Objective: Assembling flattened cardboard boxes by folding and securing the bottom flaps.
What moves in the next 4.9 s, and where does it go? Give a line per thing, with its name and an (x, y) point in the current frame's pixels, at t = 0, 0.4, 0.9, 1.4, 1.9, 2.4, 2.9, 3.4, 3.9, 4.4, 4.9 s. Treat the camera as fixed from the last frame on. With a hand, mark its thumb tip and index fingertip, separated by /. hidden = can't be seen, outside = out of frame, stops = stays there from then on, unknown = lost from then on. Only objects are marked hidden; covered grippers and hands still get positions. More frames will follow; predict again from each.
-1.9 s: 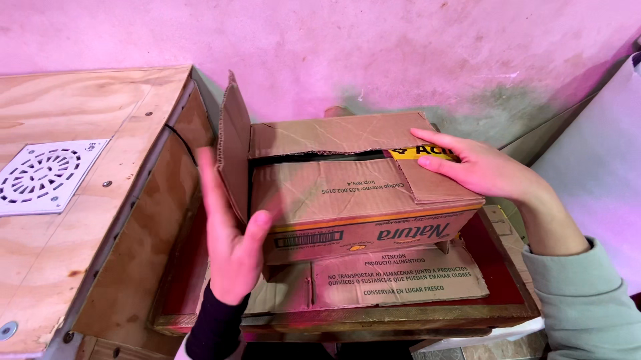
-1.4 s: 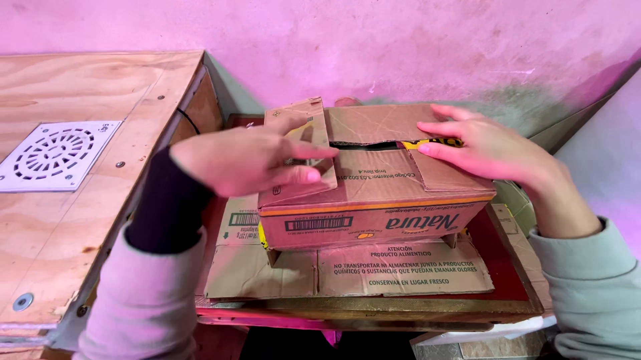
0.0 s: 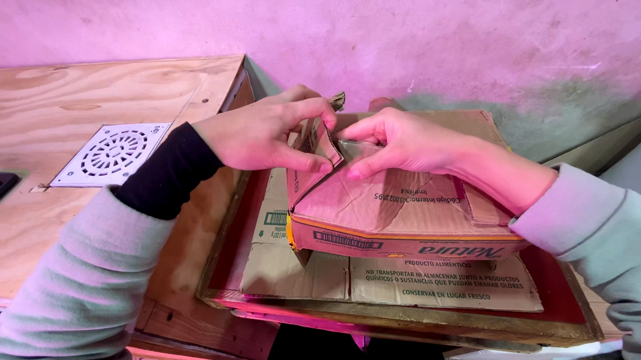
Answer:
Natura cardboard box: (401, 190) (406, 198) (411, 200) (403, 203) (409, 203) (417, 187) (414, 180) (423, 183) (436, 156) (430, 155) (409, 213)
left hand: (321, 171)/(331, 132) (329, 173)/(334, 134) (330, 171)/(331, 137) (333, 172)/(343, 142) (319, 170)/(373, 143) (312, 181)/(324, 139) (326, 173)/(310, 145) (329, 175)/(317, 144) (348, 197)/(311, 122) (305, 225)/(310, 190) (292, 300)/(292, 257)
right hand: (347, 176)/(329, 163) (370, 185)/(341, 152) (382, 196)/(350, 165) (389, 203)/(361, 177) (375, 192)/(384, 171) (491, 158)/(492, 114) (504, 177)/(488, 161) (482, 156)/(471, 165) (525, 161)/(518, 132) (548, 218)/(519, 174) (496, 300)/(510, 253)

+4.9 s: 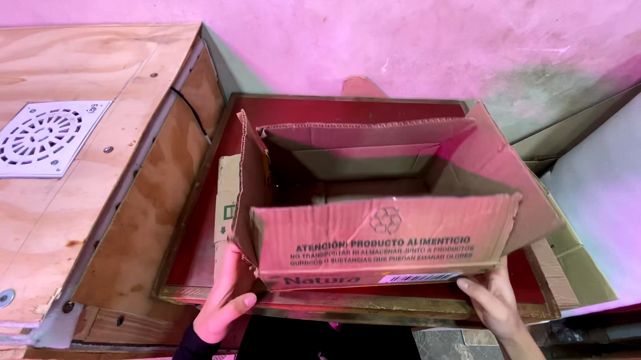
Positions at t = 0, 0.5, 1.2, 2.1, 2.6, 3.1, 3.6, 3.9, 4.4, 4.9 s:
Natura cardboard box: (381, 200) (384, 215) (364, 196) (347, 197) (346, 209) (364, 208) (358, 214) (359, 209) stops
left hand: (255, 298)/(256, 251) (316, 277)/(307, 230) (290, 274)/(309, 248) (307, 241)/(287, 224) (280, 244)/(165, 247) (315, 261)/(321, 227) (316, 259)/(334, 218) (310, 257)/(333, 206) (300, 244)/(291, 216) (293, 242)/(281, 220)
right hand: (463, 284)/(478, 236) (533, 176)/(517, 169) (436, 103)/(426, 113) (392, 152)/(422, 118) (424, 204)/(410, 167) (423, 198)/(413, 161) (345, 222)/(351, 213) (330, 225)/(344, 217) (312, 233)/(308, 226) (316, 245)/(294, 217)

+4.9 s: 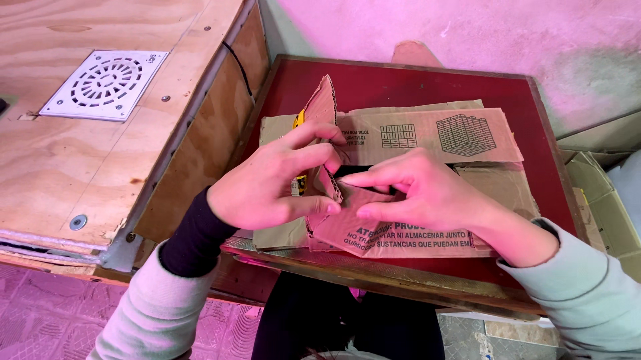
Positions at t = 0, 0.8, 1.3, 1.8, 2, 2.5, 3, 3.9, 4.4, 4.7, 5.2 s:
Natura cardboard box: (411, 180) (412, 181) (413, 180) (417, 183) (417, 183) (428, 187) (444, 204) outside (610, 252) (592, 247) (595, 247)
left hand: (340, 206)/(329, 183) (340, 189)/(353, 186) (334, 214)/(352, 218) (302, 176)/(312, 147) (296, 181)/(274, 147) (344, 189)/(326, 141) (360, 185)/(355, 130) outside (599, 187)/(599, 168) (563, 187)/(567, 171) (567, 187)/(581, 177)
right hand: (359, 214)/(339, 183) (366, 226)/(352, 195) (360, 199)/(371, 189) (383, 194)/(383, 157) (496, 137)/(491, 111) (515, 149)/(495, 150) (573, 212)/(551, 187) outside outside outside outside

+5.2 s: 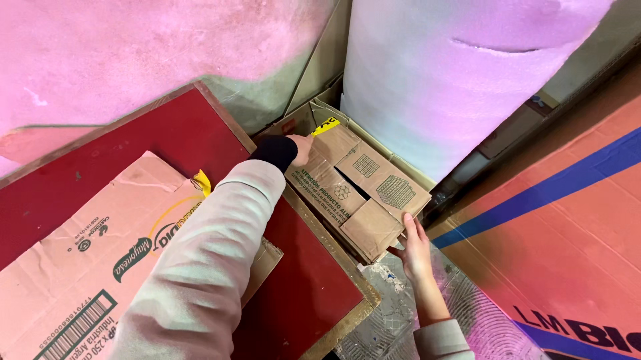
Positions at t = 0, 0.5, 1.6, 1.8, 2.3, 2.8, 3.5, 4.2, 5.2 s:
Natura cardboard box: (356, 187) (327, 233) stops
CadaDia mayonnaise cardboard box: (115, 270) (115, 270) (161, 268) (145, 268) (139, 265) (135, 224) (151, 218) (149, 213) (90, 208)
left hand: (305, 155)/(311, 136) (252, 207)/(262, 172) outside outside outside outside outside outside unknown
right hand: (409, 214)/(414, 217) (404, 210)/(400, 189) outside/(196, 276) outside/(201, 283) (249, 321)/(212, 275) (199, 287)/(108, 281) (126, 271)/(17, 281) (106, 290)/outside outside

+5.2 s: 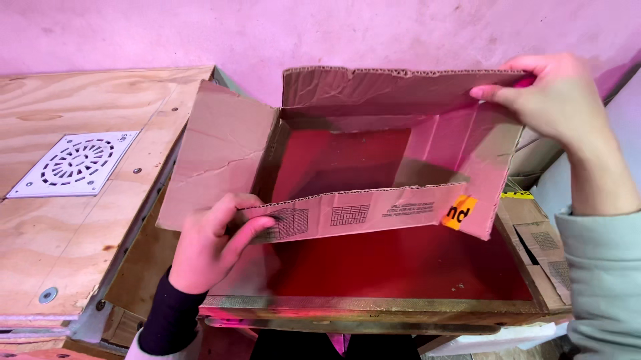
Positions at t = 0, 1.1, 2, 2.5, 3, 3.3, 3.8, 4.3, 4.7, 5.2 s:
CadaDia mayonnaise cardboard box: (356, 160) (368, 191) (348, 199) (363, 199) (361, 200) (365, 196) stops
left hand: (269, 224)/(259, 211) (335, 242)/(310, 201) (332, 223)/(296, 182) (282, 210)/(293, 178) (305, 205)/(331, 177) (312, 210)/(332, 177) (327, 224)/(342, 178) (325, 232)/(341, 191) (321, 226)/(324, 183) (320, 213)/(312, 183)
right hand: (472, 93)/(483, 91) (435, 77)/(450, 88) (424, 171)/(416, 143) (425, 175)/(419, 143) (346, 202)/(344, 163) (334, 206)/(338, 178) (347, 238)/(352, 189) (336, 242)/(348, 199) (335, 227)/(346, 209) (339, 229)/(327, 209)

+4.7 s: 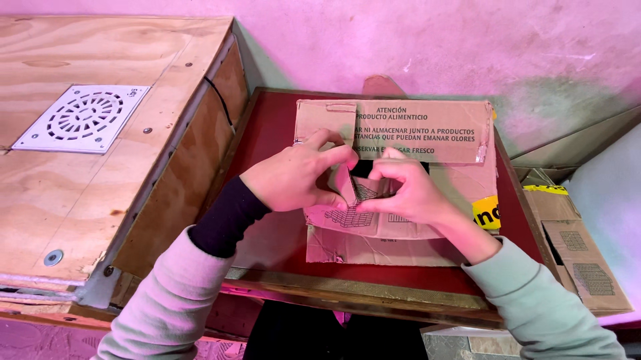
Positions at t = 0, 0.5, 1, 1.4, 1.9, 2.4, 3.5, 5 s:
left hand: (343, 209)/(350, 161) (345, 195)/(338, 160) (347, 186)/(339, 158) (355, 191)/(364, 172) (300, 171)/(322, 134) (331, 162)/(326, 128) (264, 202)/(285, 179) (322, 216)/(291, 200)
right hand: (357, 210)/(371, 192) (362, 213)/(351, 190) (366, 226)/(353, 210) (366, 214)/(358, 195) (484, 139)/(480, 132) (496, 140)/(497, 135) (521, 216)/(505, 195) (509, 138)/(517, 167)

